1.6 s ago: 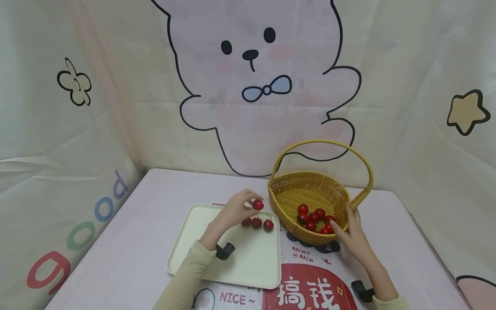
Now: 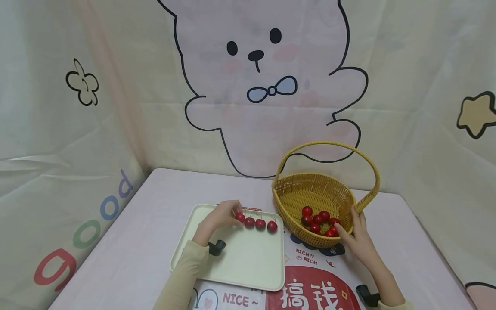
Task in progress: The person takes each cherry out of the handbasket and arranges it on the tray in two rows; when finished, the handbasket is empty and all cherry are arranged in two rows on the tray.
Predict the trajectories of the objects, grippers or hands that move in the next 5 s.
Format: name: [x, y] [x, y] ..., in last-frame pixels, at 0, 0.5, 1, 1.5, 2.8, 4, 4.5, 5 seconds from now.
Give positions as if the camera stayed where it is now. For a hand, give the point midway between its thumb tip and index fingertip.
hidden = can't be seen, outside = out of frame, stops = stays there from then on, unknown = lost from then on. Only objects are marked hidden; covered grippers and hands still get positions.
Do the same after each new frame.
red cherry: [307, 211] [307, 211] [307, 211] [307, 211] [307, 211] [307, 209] [308, 204] [302, 200]
left hand: [245, 221] [245, 223] [248, 215] [265, 212] [310, 210] [312, 210] [313, 203] [307, 201]

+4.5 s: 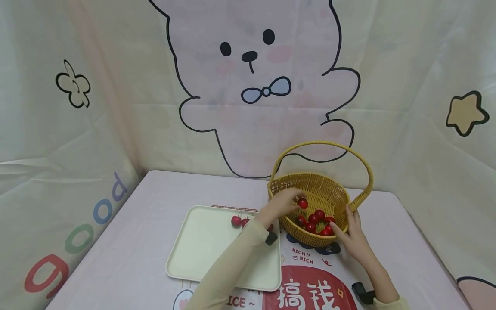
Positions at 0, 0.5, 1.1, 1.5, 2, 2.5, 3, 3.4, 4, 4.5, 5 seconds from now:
red cherry: [303, 203] [297, 200] [285, 195] [279, 195] [265, 193] [248, 195] [236, 203] [232, 209] [229, 217] [229, 222] [227, 223]
left hand: [309, 203] [302, 201] [290, 196] [284, 196] [270, 195] [254, 198] [243, 203] [238, 209] [235, 221] [235, 226] [234, 226]

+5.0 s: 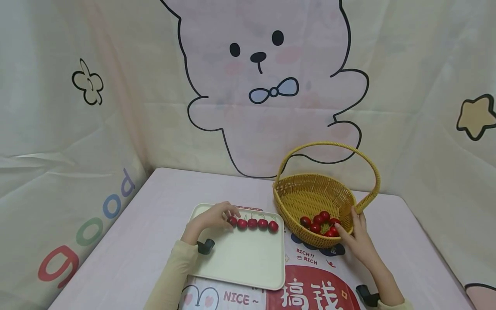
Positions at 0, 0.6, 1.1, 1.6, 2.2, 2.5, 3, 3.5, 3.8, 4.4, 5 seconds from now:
left hand: [239, 224] [240, 218] [245, 214] [261, 213] [297, 210] [309, 210] [315, 212] [313, 219] [312, 222] [313, 222] [316, 215]

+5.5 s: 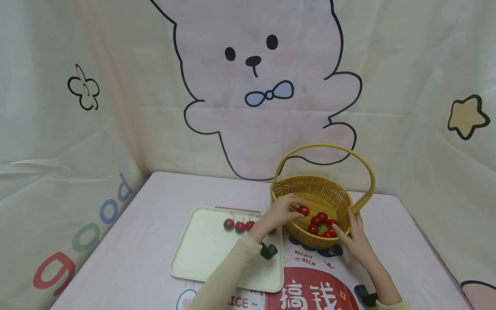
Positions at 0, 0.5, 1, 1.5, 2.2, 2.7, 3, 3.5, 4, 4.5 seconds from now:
red cherry: [304, 211] [295, 210] [279, 209] [258, 207] [234, 208] [222, 212] [219, 218] stops
left hand: [310, 212] [300, 211] [285, 211] [263, 210] [239, 211] [227, 215] [224, 220] stops

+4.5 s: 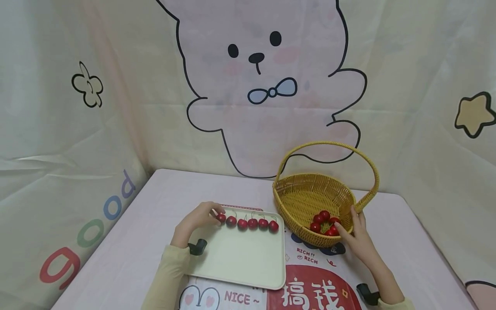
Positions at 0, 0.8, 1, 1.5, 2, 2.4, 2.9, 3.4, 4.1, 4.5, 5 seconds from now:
red cherry: [315, 227] [315, 227] [315, 227] [315, 227] [315, 227] [315, 227] [315, 227] [315, 227] [315, 224] [317, 217] [316, 214]
left hand: [225, 220] [233, 217] [242, 217] [268, 215] [299, 219] [314, 220] [320, 222] [323, 229] [323, 228] [325, 220] [323, 215]

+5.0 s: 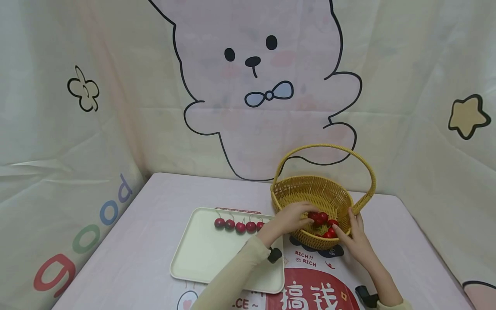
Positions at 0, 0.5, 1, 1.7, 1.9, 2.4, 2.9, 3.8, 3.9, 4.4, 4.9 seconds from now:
red cherry: [314, 216] [300, 212] [284, 209] [254, 207] [245, 208] [227, 211] [215, 212] [209, 221] stops
left hand: [321, 217] [306, 214] [289, 212] [259, 211] [251, 211] [233, 211] [220, 214] [212, 222] stops

